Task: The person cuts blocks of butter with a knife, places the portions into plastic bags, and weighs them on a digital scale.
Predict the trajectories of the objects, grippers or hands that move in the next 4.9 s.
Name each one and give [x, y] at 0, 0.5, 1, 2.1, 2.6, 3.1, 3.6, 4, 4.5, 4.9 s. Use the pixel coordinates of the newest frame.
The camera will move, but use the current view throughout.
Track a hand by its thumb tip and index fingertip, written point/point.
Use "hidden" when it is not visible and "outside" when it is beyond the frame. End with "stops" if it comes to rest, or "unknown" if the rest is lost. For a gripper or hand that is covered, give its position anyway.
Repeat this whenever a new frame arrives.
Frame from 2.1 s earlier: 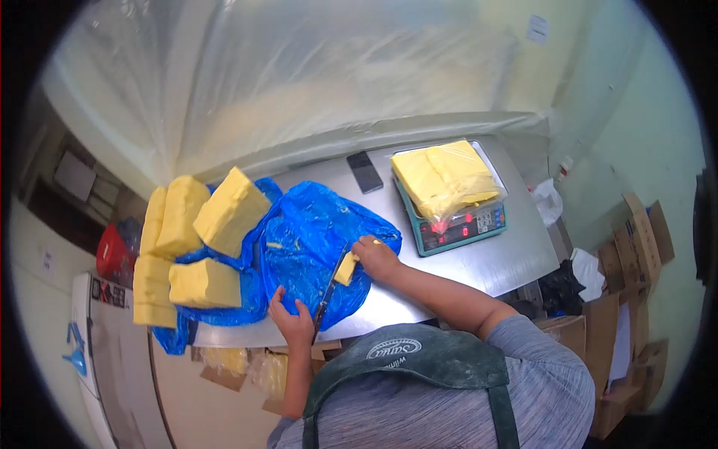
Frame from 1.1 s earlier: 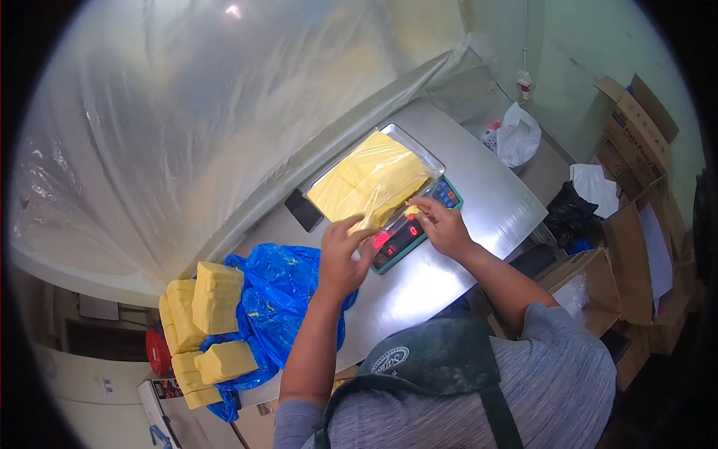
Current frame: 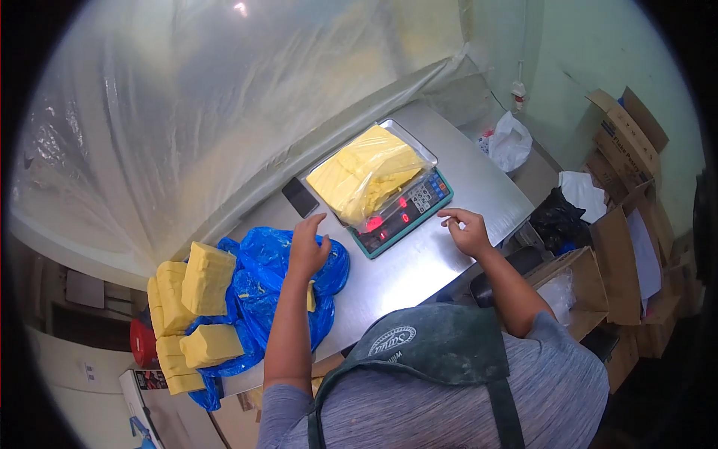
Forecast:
clear bag filled with butter: [366, 176] [369, 172] [368, 164] [364, 172] [361, 180] [361, 179] [362, 170] [363, 167] [375, 159] [365, 163]
left hand: [323, 236]/[319, 212] [356, 224]/[354, 199] [354, 180]/[345, 191] [353, 212]/[356, 221] [376, 215]/[373, 218] [391, 219]/[372, 213] [412, 220]/[407, 217] [431, 165]/[413, 168] [379, 239]/[368, 198] [375, 215]/[377, 195]
right hand: [451, 222]/[441, 214] [438, 222]/[431, 212] [370, 214]/[365, 196] [368, 226]/[353, 195] [365, 223]/[352, 196] unknown

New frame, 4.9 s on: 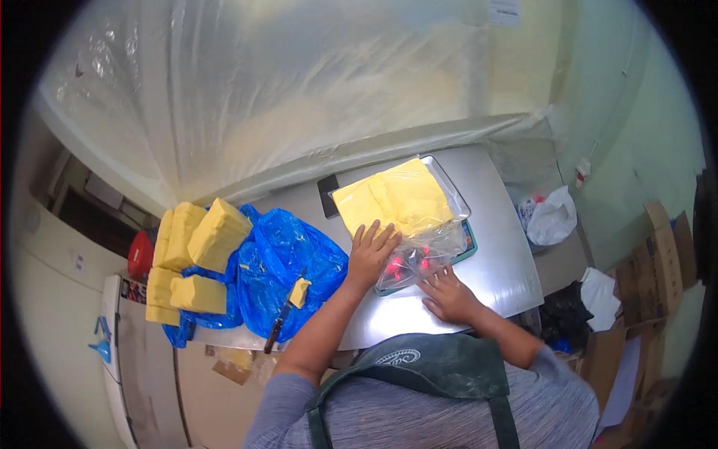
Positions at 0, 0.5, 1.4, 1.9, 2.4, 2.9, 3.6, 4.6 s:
clear bag filled with butter: [395, 204] [351, 177] [201, 422] [254, 390] [270, 377] stops
clear plastic bag: hidden hidden hidden hidden hidden outside [522, 396] [517, 326]
left hand: [388, 252]/[397, 234] [271, 140]/[281, 133] [239, 442]/[235, 437] [278, 404]/[277, 402] [303, 424]/[303, 423] [375, 389]/[372, 387] [503, 370]/[500, 368] [455, 254]/[452, 246]
right hand: [427, 298]/[420, 276] [445, 296]/[440, 275] [312, 373]/[298, 363] [307, 392]/[306, 383] [324, 409]/[323, 394] outside outside outside

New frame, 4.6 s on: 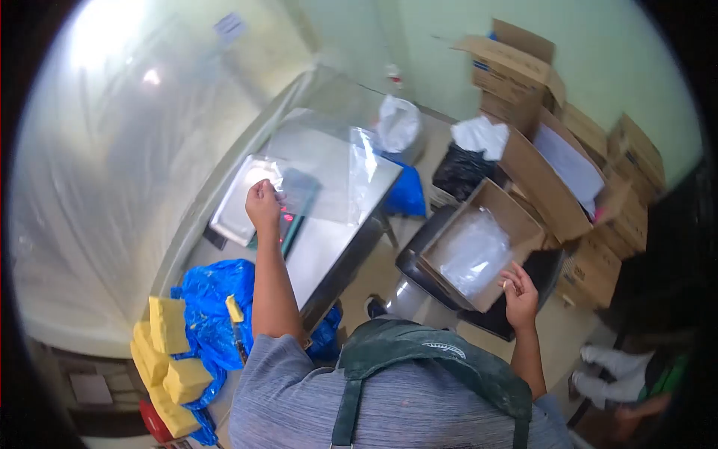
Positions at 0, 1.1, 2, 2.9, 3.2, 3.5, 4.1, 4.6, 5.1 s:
clear plastic bag: [320, 174] [206, 197] [203, 189] [214, 199] [232, 185] [241, 189] [230, 196] stops
left hand: [270, 182]/[269, 182] [224, 219]/[223, 223] [216, 221]/[206, 193] [233, 219]/[213, 202] [250, 225]/[236, 205] [253, 237]/[243, 212] [245, 228]/[224, 202] [243, 231]/[219, 209] [246, 230]/[225, 212]
right hand: [506, 283]/[512, 262] [245, 213]/[238, 208] [237, 206]/[230, 201] [238, 198]/[227, 188] [254, 192]/[245, 180] [264, 204]/[259, 186] [250, 202]/[239, 189] [245, 209]/[240, 199] [254, 214]/[252, 216]

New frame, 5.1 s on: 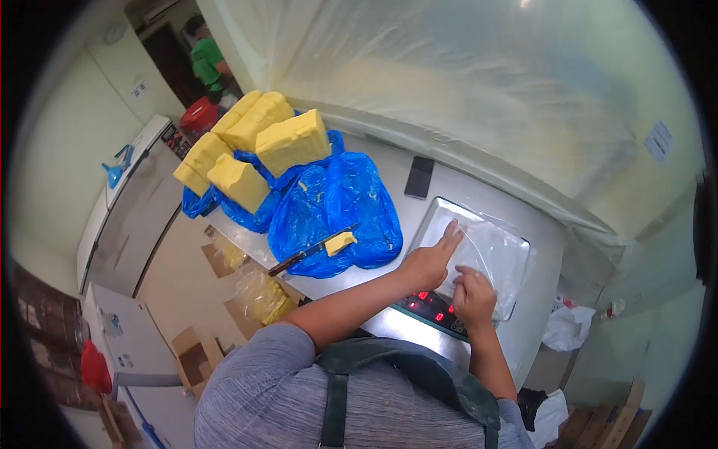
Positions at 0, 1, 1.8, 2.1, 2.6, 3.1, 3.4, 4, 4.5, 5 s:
clear plastic bag: [485, 258] [463, 250] [463, 250] [463, 250] [463, 250] [463, 250] [463, 250] [463, 250] [478, 258] [492, 270]
butter slab: hidden [223, 158] [239, 155] [240, 153] [240, 155] [229, 166] [248, 161] [274, 169] [491, 374] [482, 335]
left hand: [440, 269]/[457, 232] [239, 268]/[246, 258] [198, 273]/[202, 268] [200, 270]/[204, 265] [203, 271]/[207, 267] [204, 269]/[207, 265] [207, 254]/[211, 250] [249, 247]/[257, 241] [426, 287]/[445, 273] [438, 284]/[476, 260]
right hand: [463, 284]/[459, 283] [270, 201]/[278, 179] [267, 156]/[247, 138] [268, 156]/[246, 138] [269, 158]/[246, 141] [262, 186]/[246, 157] [259, 174]/[272, 164] [313, 208]/[321, 187] [488, 402]/[502, 371] [480, 347]/[485, 328]

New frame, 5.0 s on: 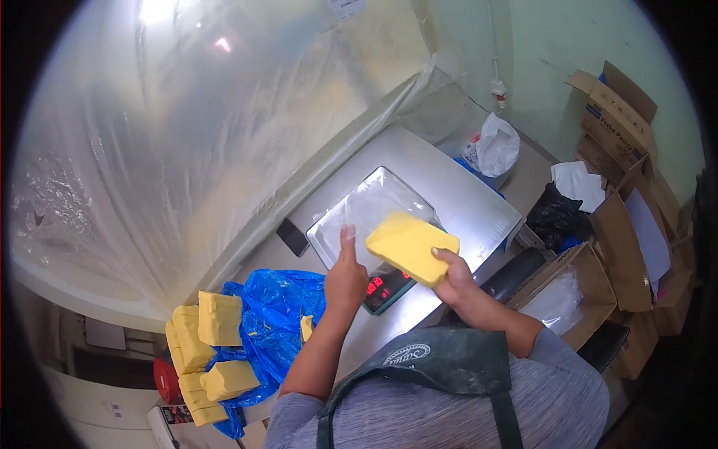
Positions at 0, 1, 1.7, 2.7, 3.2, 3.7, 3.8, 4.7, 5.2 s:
clear plastic bag: [376, 213] [356, 212] [379, 204] [343, 285] [364, 271] [363, 269] [361, 268] [362, 260] [367, 269]
butter slab: [412, 247] [340, 216] [331, 224] [287, 305] [309, 302] [317, 289] [323, 287] [343, 254] [347, 262]
left hand: [356, 268]/[347, 228] [375, 277]/[373, 243] [357, 283]/[337, 268] [285, 285]/[279, 270] [299, 297]/[306, 285] [284, 254]/[300, 252] [288, 248]/[305, 248] [283, 279]/[299, 278] [299, 269]/[315, 262]
right hand: [432, 250]/[422, 238] [361, 263]/[362, 237] [366, 226]/[366, 204] [346, 285]/[327, 275] [344, 270]/[312, 278] [346, 288]/[324, 284] [348, 290]/[326, 284] [342, 288]/[325, 272] [349, 288]/[336, 266]

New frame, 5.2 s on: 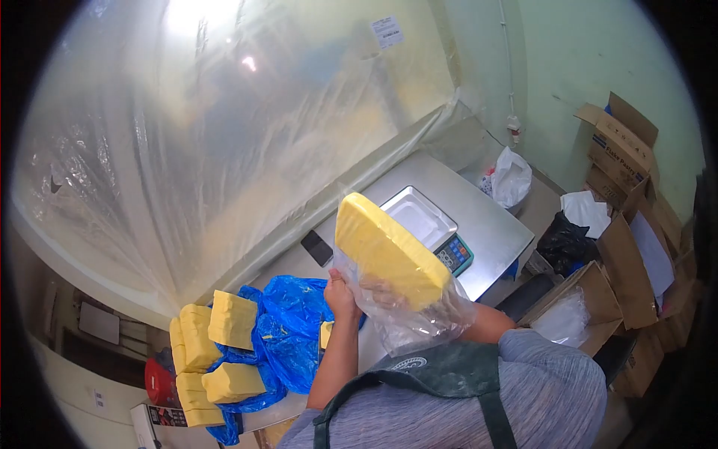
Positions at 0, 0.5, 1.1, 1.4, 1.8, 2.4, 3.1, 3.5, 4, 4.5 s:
clear plastic bag: [395, 275] [393, 238] [405, 218] [389, 218] [380, 242] [376, 247] hidden hidden hidden hidden
butter slab: [390, 251] [376, 227] [382, 219] [399, 218] [395, 230] [403, 228] hidden hidden hidden hidden
butter slab: hidden hidden hidden hidden hidden hidden [150, 428] [187, 395] [184, 394] [178, 384]
left hand: [332, 268]/[346, 264] [399, 289]/[384, 251] [408, 272]/[392, 243] [402, 236]/[370, 208] [379, 287]/[375, 261] [377, 295]/[374, 279] outside outside outside outside
right hand: [386, 280]/[372, 263] [382, 236]/[386, 206] [386, 214]/[387, 200] [371, 233]/[371, 216] [376, 257]/[363, 237] [402, 283]/[390, 262] [256, 356]/[261, 329] [228, 342]/[199, 341] [229, 340]/[202, 347] [236, 339]/[209, 347]

